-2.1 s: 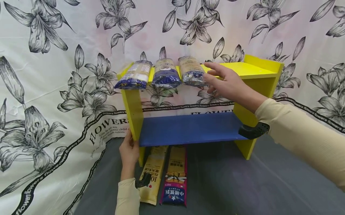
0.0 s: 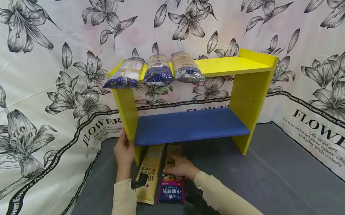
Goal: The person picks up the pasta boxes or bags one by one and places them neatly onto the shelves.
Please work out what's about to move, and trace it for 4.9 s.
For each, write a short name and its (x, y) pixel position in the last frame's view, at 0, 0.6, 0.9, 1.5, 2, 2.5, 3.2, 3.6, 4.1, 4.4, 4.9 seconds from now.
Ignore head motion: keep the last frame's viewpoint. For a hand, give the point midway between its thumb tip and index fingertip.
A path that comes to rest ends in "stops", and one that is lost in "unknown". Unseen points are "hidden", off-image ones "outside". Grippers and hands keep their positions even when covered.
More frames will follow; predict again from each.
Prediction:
purple and pink spaghetti bag: (172, 172) (173, 173) (177, 173) (197, 185) (208, 188) (218, 181) (242, 154) (252, 105) (236, 56) (226, 52) (222, 64)
right hand: (170, 161) (172, 166) (176, 168) (198, 182) (211, 188) (224, 183) (247, 149) (256, 104) (238, 53) (230, 48) (223, 55)

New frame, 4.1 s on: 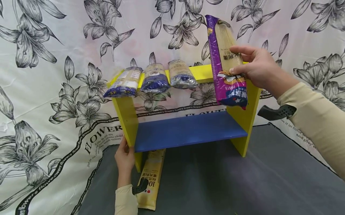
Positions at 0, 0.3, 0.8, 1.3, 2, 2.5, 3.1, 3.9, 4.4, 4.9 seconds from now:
purple and pink spaghetti bag: (226, 63) (218, 59) (215, 70) (212, 71) (208, 72) (206, 71) (206, 72) (205, 71) (206, 71) (208, 71)
right hand: (229, 60) (222, 55) (216, 61) (223, 60) (217, 74) (216, 74) (216, 74) (215, 74) (218, 73) (240, 88)

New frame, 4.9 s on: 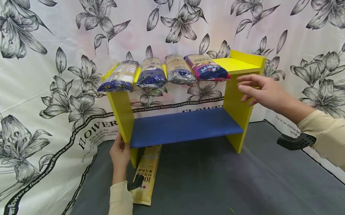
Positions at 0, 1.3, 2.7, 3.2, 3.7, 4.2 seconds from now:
yellow spaghetti bag: (147, 173) (147, 173) (146, 174) (157, 177) (187, 188) (207, 191)
right hand: (238, 85) (172, 157) (147, 166) (159, 170) (190, 186) (218, 200)

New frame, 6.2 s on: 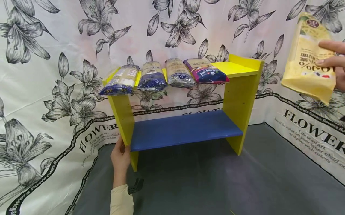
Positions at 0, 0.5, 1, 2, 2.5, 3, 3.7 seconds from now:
yellow spaghetti bag: hidden (261, 49) (239, 64) (235, 69) (233, 69) (231, 68) hidden

